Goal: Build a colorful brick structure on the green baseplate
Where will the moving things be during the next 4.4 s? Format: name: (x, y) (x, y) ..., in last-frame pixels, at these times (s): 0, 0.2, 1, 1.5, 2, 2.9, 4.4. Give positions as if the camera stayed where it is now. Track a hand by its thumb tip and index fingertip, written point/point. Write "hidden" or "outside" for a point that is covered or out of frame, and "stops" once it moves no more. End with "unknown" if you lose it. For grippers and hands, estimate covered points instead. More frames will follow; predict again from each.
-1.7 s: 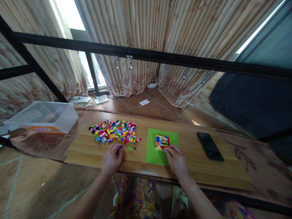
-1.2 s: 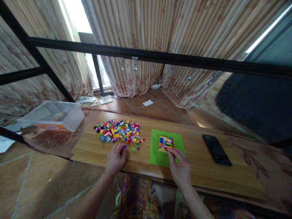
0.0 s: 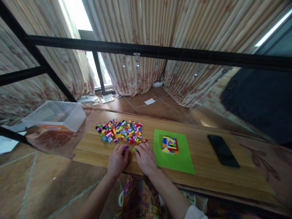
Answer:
small purple brick: hidden hidden (146, 151) (171, 151) (168, 148) hidden hidden
right hand: (136, 152)/(134, 151) (139, 152)/(137, 149) (148, 153)/(144, 153) (175, 154)/(170, 152) (171, 152)/(167, 149) (172, 152)/(169, 152) (143, 143)/(140, 145)

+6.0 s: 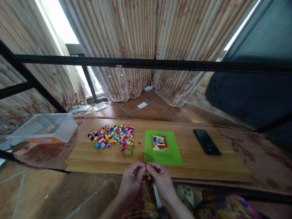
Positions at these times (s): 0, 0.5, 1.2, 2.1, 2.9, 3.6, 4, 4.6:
small pink brick: (146, 165) (155, 157) (160, 148) (154, 146) (154, 146) (157, 145) (146, 164) (148, 165)
left hand: (146, 169)/(147, 171) (143, 166)/(144, 169) (135, 161)/(137, 162) (134, 160)/(138, 160) (135, 161)/(138, 160) (135, 161)/(137, 160) (145, 165)/(146, 159) (150, 166)/(151, 160)
right hand: (147, 165)/(146, 167) (156, 157)/(154, 159) (161, 150)/(161, 150) (156, 147)/(155, 146) (155, 146)/(153, 147) (156, 149)/(155, 147) (149, 169)/(145, 165) (151, 168)/(147, 167)

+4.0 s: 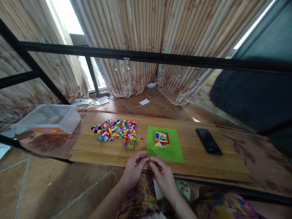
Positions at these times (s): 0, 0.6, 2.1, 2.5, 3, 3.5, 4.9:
small pink brick: (148, 159) (150, 160) (158, 142) (159, 141) hidden hidden hidden
left hand: (147, 160)/(148, 154) (152, 161)/(153, 156) (146, 160)/(149, 159) (146, 160)/(150, 159) (117, 150)/(119, 148) (114, 145)/(116, 144) (113, 144)/(114, 143)
right hand: (151, 164)/(147, 159) (153, 163)/(149, 161) (158, 141)/(158, 143) (161, 141)/(160, 142) (148, 146)/(145, 147) (136, 132)/(134, 133) (163, 152)/(161, 149)

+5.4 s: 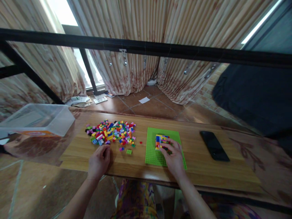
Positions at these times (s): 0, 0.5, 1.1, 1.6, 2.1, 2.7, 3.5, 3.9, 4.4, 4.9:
small green brick: (134, 146) (134, 146) (134, 146) (134, 146) (134, 146) (133, 147) (161, 149) (157, 146) (156, 148) hidden
right hand: (161, 147)/(160, 145) (161, 148)/(160, 146) (165, 150)/(165, 145) (161, 159)/(158, 156) (141, 153)/(137, 151) (135, 149)/(133, 150) (163, 151)/(159, 149) (158, 149)/(155, 148) (157, 149)/(156, 152) (158, 149)/(155, 151)

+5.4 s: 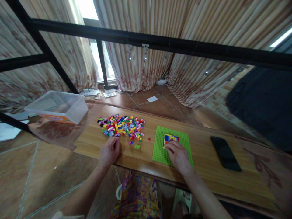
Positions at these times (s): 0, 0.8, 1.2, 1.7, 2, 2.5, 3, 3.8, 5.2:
small dark green brick: hidden hidden hidden hidden (141, 141) (146, 146) (168, 148) (166, 146) (167, 146)
right hand: (166, 147)/(164, 150) (166, 147)/(163, 151) (172, 146)/(169, 146) (151, 151)/(148, 152) (143, 143)/(139, 142) (147, 148)/(144, 148) (171, 151)/(169, 149) (168, 148)/(166, 146) (180, 148)/(178, 143)

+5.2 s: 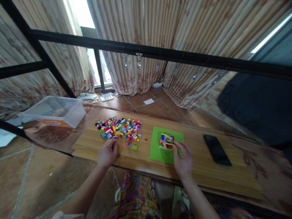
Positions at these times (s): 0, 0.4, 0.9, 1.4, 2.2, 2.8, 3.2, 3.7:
right hand: (175, 146)/(173, 142) (164, 141)/(170, 135) (163, 143)/(167, 137) (139, 142)/(137, 141) (153, 151)/(148, 149) (169, 147)/(165, 143) (169, 147)/(162, 140) (170, 146)/(168, 140)

